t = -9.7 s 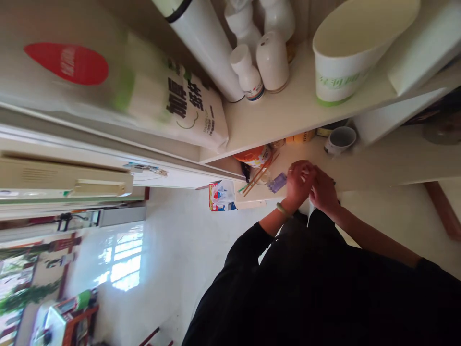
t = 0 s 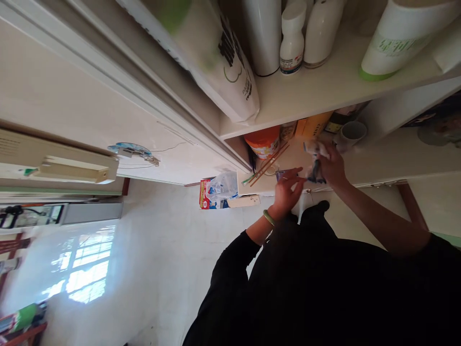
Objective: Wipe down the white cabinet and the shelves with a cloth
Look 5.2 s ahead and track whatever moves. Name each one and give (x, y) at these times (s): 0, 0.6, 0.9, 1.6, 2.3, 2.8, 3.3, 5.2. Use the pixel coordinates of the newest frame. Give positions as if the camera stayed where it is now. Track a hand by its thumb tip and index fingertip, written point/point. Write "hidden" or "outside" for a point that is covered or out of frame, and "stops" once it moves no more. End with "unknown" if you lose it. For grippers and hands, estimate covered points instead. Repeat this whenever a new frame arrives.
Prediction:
grey-white cleaning cloth: (315, 161) (303, 164) (302, 162) (302, 158) (301, 159) (310, 155) stops
small purple card: (282, 175) (281, 176) (281, 180) (293, 175) (266, 186) hidden hidden hidden
pair of wooden chopsticks: (269, 163) (269, 163) (269, 163) (269, 163) (269, 163) (269, 163) (269, 163) (399, 150)
left hand: (301, 180)/(308, 179) (306, 179)/(301, 165) (304, 180)/(300, 166) (287, 181)/(293, 172) (266, 188)/(267, 186) (262, 139)/(264, 135) (265, 134)/(266, 131) (370, 166)/(377, 152)
right hand: (313, 160)/(306, 149) (300, 164)/(291, 157) (300, 165)/(290, 159) (296, 161)/(291, 151) (296, 162)/(293, 149) (297, 170)/(297, 161) (281, 175)/(284, 172) (375, 156)/(377, 157)

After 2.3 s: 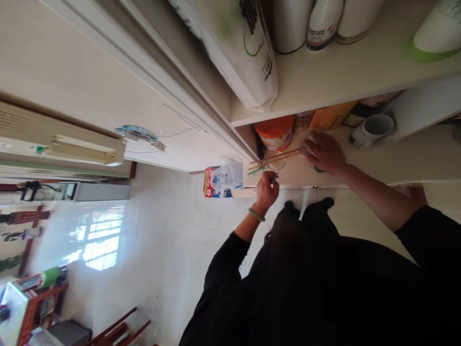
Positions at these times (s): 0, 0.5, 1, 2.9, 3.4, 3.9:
grey-white cleaning cloth: (312, 153) (323, 150) stops
pair of wooden chopsticks: (277, 158) (277, 158) (277, 158) (412, 155) (405, 157) (386, 158)
left hand: (272, 181)/(274, 179) (274, 129)/(276, 125) (278, 123)/(279, 121) (389, 165)/(399, 151) (400, 167)/(406, 152) (269, 171)/(272, 169)
right hand: (307, 156)/(305, 142) (307, 165)/(308, 155) (290, 169)/(293, 166) (396, 155)/(399, 157) (412, 149)/(407, 159) (329, 183)/(326, 173)

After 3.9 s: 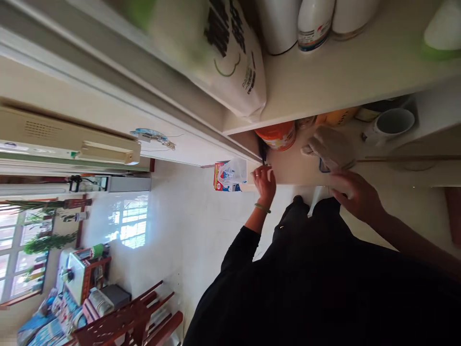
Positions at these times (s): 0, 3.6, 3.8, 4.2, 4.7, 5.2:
grey-white cleaning cloth: (330, 149) hidden (292, 188) (291, 185) (277, 184) hidden
small green and white packet: (259, 170) hidden (283, 169) (282, 166) (282, 193) (289, 195)

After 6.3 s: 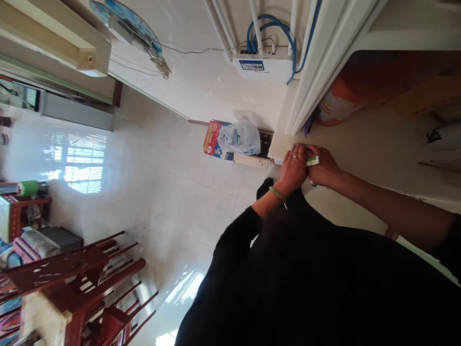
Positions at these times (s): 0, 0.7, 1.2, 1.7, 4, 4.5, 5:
small green and white packet: (313, 161) (305, 150) (310, 168) (293, 183) (304, 159) (302, 151) (314, 175)
left hand: (299, 161)/(304, 146) (295, 158)/(301, 143) (296, 161)/(304, 146) (291, 185)/(299, 175) (290, 159)/(302, 146) (290, 156)/(300, 144) (304, 177)/(319, 156)

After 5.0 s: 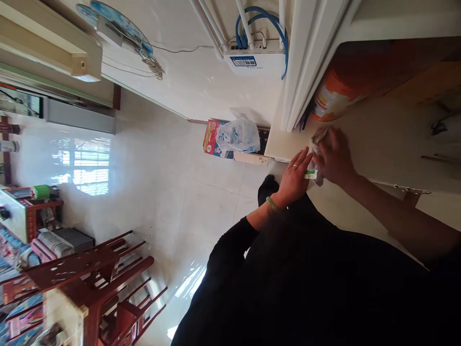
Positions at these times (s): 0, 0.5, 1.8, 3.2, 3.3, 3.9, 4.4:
grey-white cleaning cloth: (305, 171) (305, 163) (258, 154) (259, 160) (261, 167) (310, 156) (275, 147)
small green and white packet: (311, 174) (284, 170) (262, 127) (264, 145) (264, 149) (267, 149) hidden
left hand: (301, 177)/(316, 154) (280, 175)/(288, 154) (257, 130)/(268, 118) (260, 147)/(273, 141) (262, 151)/(275, 146) (270, 149)/(279, 143) (258, 148)/(267, 142)

